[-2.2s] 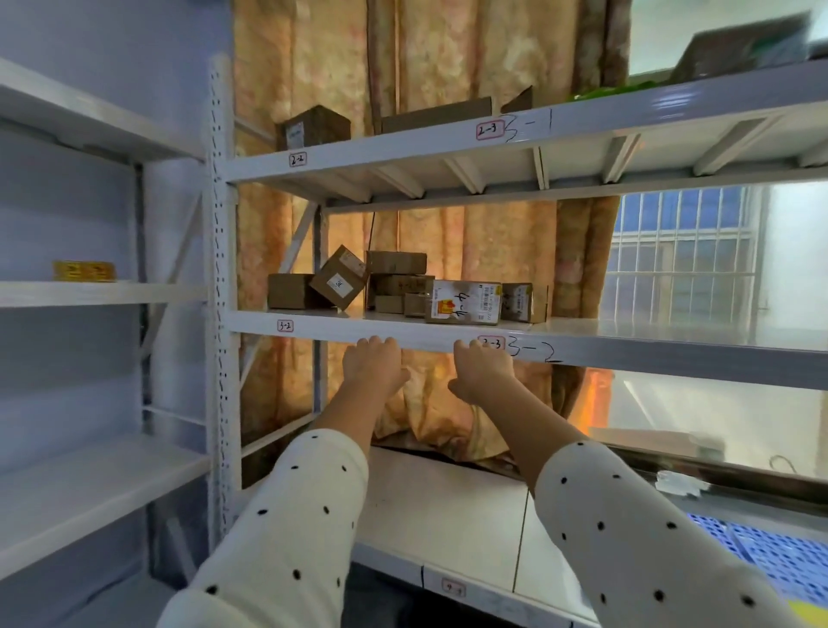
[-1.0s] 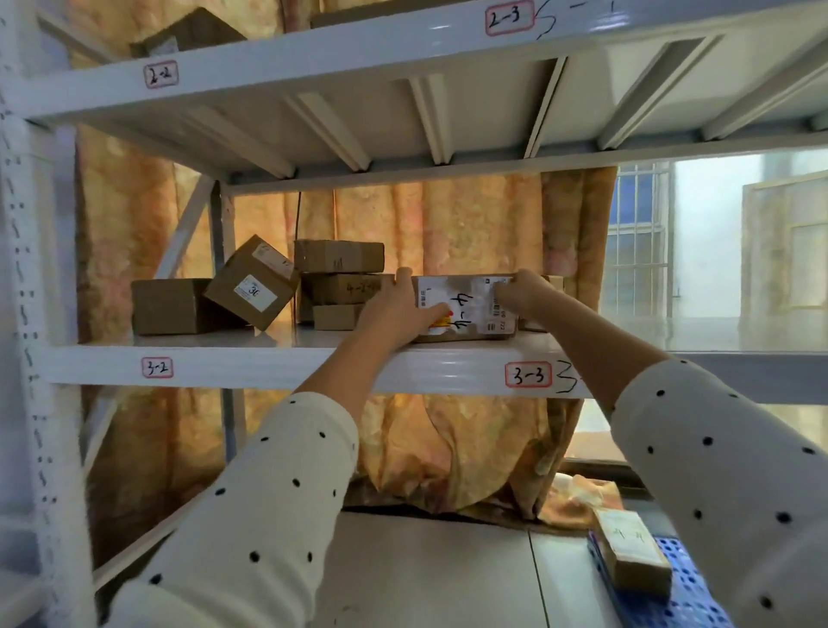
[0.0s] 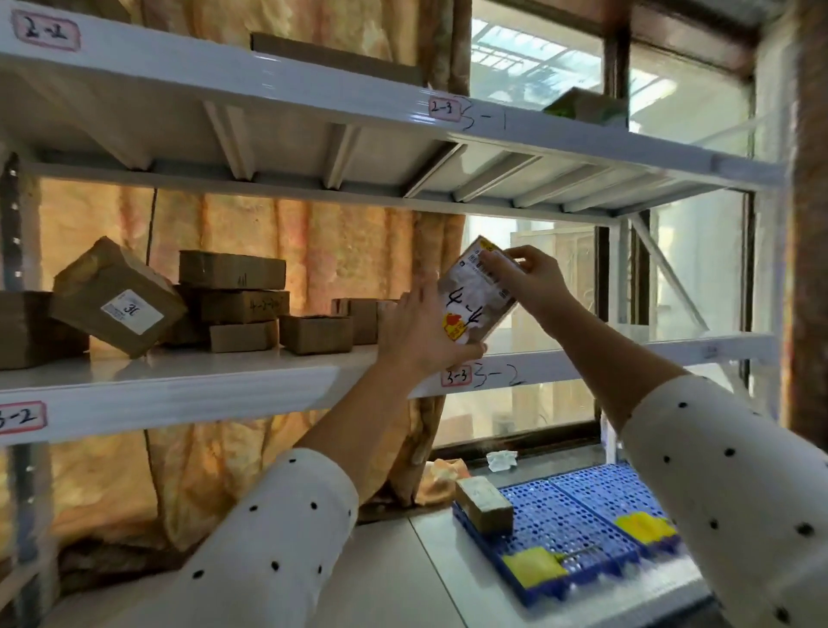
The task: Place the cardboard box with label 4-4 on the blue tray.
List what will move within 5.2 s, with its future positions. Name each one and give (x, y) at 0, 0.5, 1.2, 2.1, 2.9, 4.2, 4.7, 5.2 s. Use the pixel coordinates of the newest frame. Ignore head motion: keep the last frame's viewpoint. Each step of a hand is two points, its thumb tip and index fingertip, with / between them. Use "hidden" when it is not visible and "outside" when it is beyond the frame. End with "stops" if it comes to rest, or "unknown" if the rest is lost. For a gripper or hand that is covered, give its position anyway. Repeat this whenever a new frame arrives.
cardboard box with white 4-4 label: (471, 295) (646, 404) (655, 491) (557, 463) (530, 486) (531, 498) (542, 499) (542, 499)
left hand: (487, 342)/(433, 269) (677, 453)/(599, 398) (697, 529)/(618, 482) (580, 478)/(532, 459) (557, 494)/(514, 491) (535, 473)/(511, 468) (564, 465)/(540, 459) (612, 452)/(581, 437)
right hand: (482, 255)/(492, 260) (699, 383)/(701, 404) (727, 539)/(736, 502) (595, 476)/(601, 462) (553, 497)/(552, 490) (554, 479)/(548, 467) (577, 466)/(567, 441) (627, 449)/(616, 418)

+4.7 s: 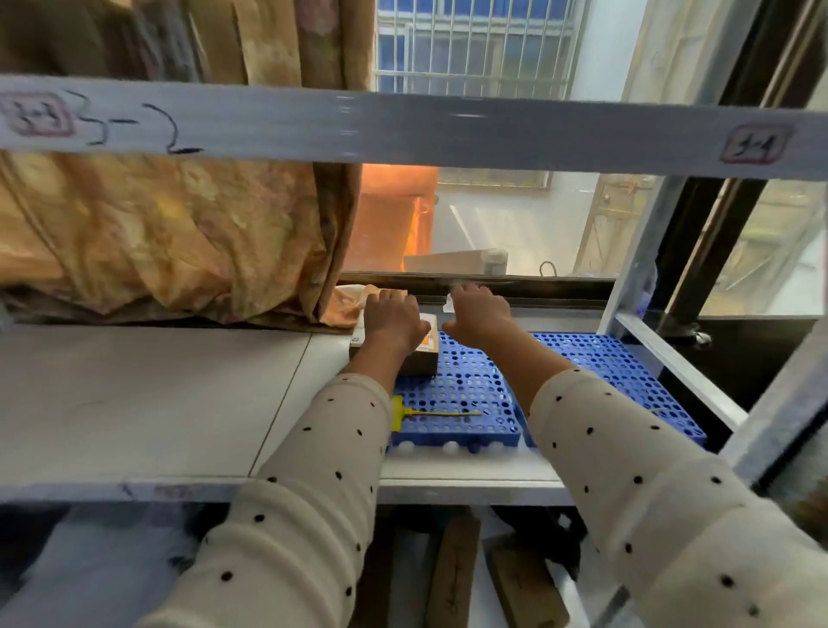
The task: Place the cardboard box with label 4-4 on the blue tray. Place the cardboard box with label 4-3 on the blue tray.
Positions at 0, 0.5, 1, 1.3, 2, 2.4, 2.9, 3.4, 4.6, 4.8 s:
left hand: (423, 316)/(403, 302) (411, 307)/(380, 276) (314, 262)/(267, 176) (120, 283)/(60, 175) outside outside outside outside outside outside
right hand: (442, 320)/(454, 288) (436, 308)/(457, 256) (374, 285)/(416, 191) (171, 305)/(226, 174) outside outside outside outside outside outside

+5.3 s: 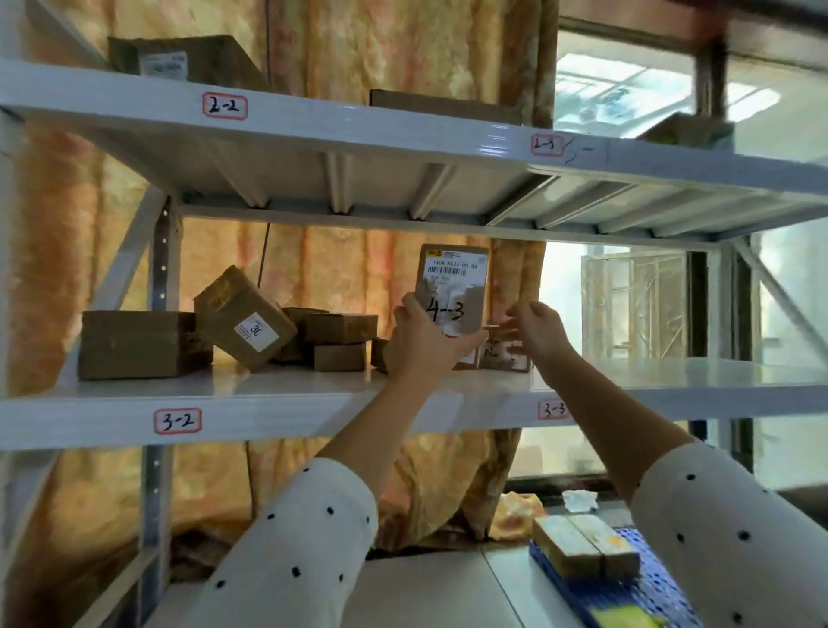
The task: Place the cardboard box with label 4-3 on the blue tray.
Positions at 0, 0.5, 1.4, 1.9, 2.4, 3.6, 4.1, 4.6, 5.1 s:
cardboard box labeled 4-3: (452, 303) (554, 433) outside (788, 599) (695, 539) (652, 533) (644, 547) (636, 546) (637, 544)
left hand: (484, 329)/(416, 297) (599, 489)/(506, 419) outside/(767, 588) outside/(732, 575) (742, 561)/(656, 526) (665, 526)/(632, 529) (651, 530)/(617, 528) (593, 530)/(557, 522) (598, 528)/(562, 520)
right hand: (516, 301)/(501, 315) (602, 499)/(640, 450) outside outside (763, 616)/(764, 569) (687, 562)/(673, 551) (680, 567)/(668, 557) (665, 559)/(643, 531) (667, 570)/(644, 523)

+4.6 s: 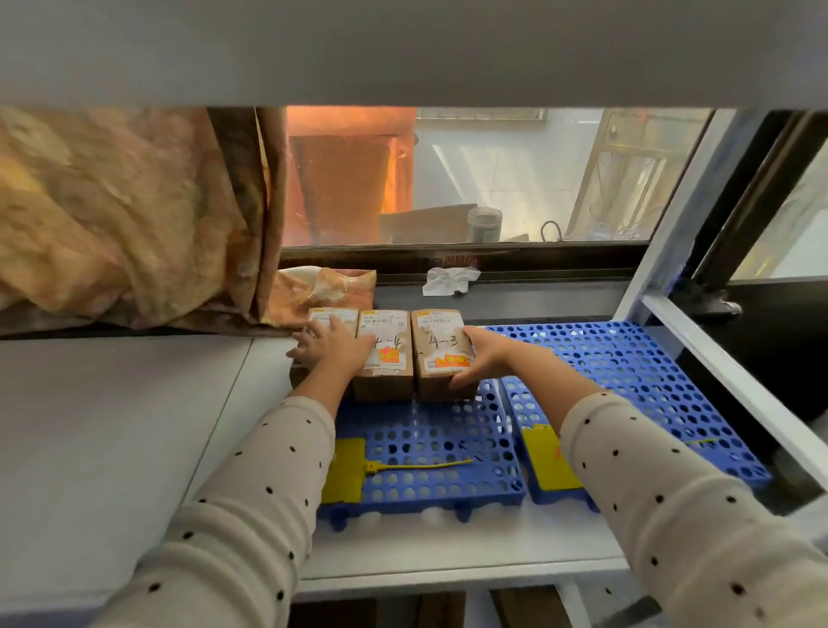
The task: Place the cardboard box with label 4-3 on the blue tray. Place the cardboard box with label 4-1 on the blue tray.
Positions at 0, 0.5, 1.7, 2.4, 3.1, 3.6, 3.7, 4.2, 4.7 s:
left hand: (371, 332)/(330, 316) (369, 332)/(330, 316) outside unknown
right hand: (452, 380)/(461, 335) (439, 397)/(463, 327) (74, 558)/(190, 143) unknown

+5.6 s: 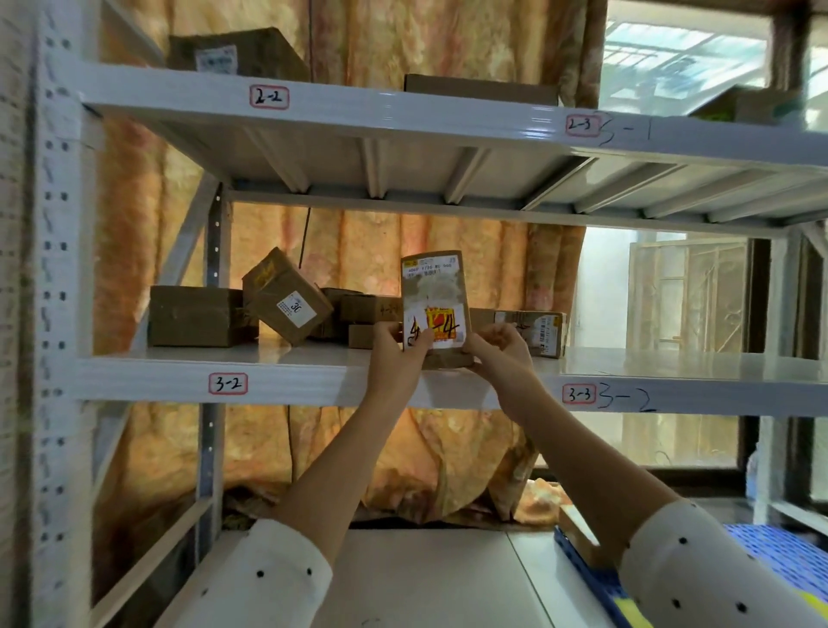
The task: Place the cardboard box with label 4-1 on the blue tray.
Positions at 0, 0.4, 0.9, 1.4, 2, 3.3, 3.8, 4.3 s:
cardboard box with torn 4-4 label and orange sticker: (435, 308) (452, 325) (584, 417) (805, 558) (825, 575) (682, 506) (679, 506) (685, 512)
left hand: (430, 327)/(408, 327) (459, 352)/(425, 324) (637, 458)/(554, 399) outside/(729, 512) outside/(761, 544) (702, 508)/(634, 501) (686, 507)/(631, 502) (670, 478)/(620, 479)
right hand: (458, 341)/(475, 340) (460, 362)/(476, 352) (603, 473)/(609, 444) outside outside (731, 529)/(729, 517) (706, 530)/(699, 518) (709, 508)/(704, 502)

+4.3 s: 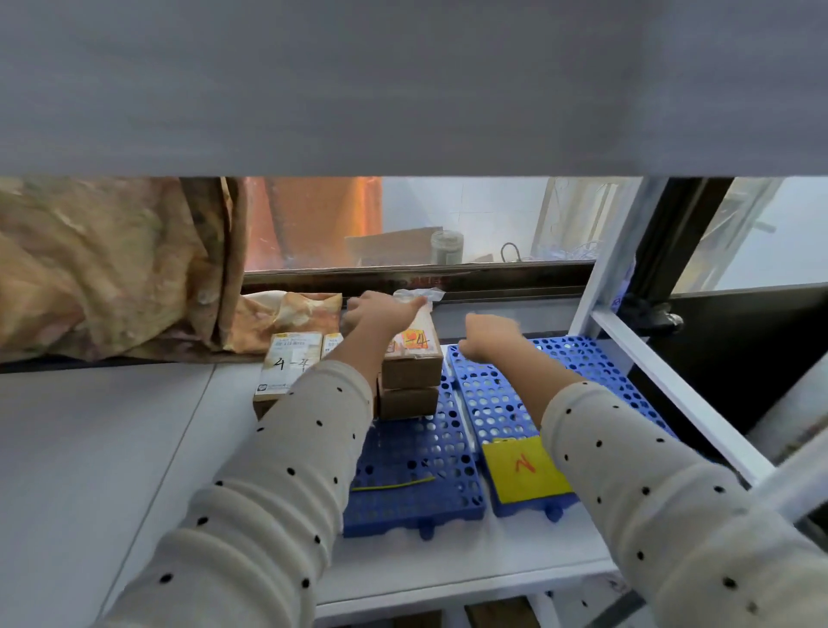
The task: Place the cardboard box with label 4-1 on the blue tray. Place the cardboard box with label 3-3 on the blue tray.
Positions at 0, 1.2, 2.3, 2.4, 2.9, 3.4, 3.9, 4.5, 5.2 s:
left hand: (420, 297)/(358, 297) (408, 411)/(337, 344) unknown
right hand: (466, 337)/(473, 326) (502, 460)/(548, 328) unknown

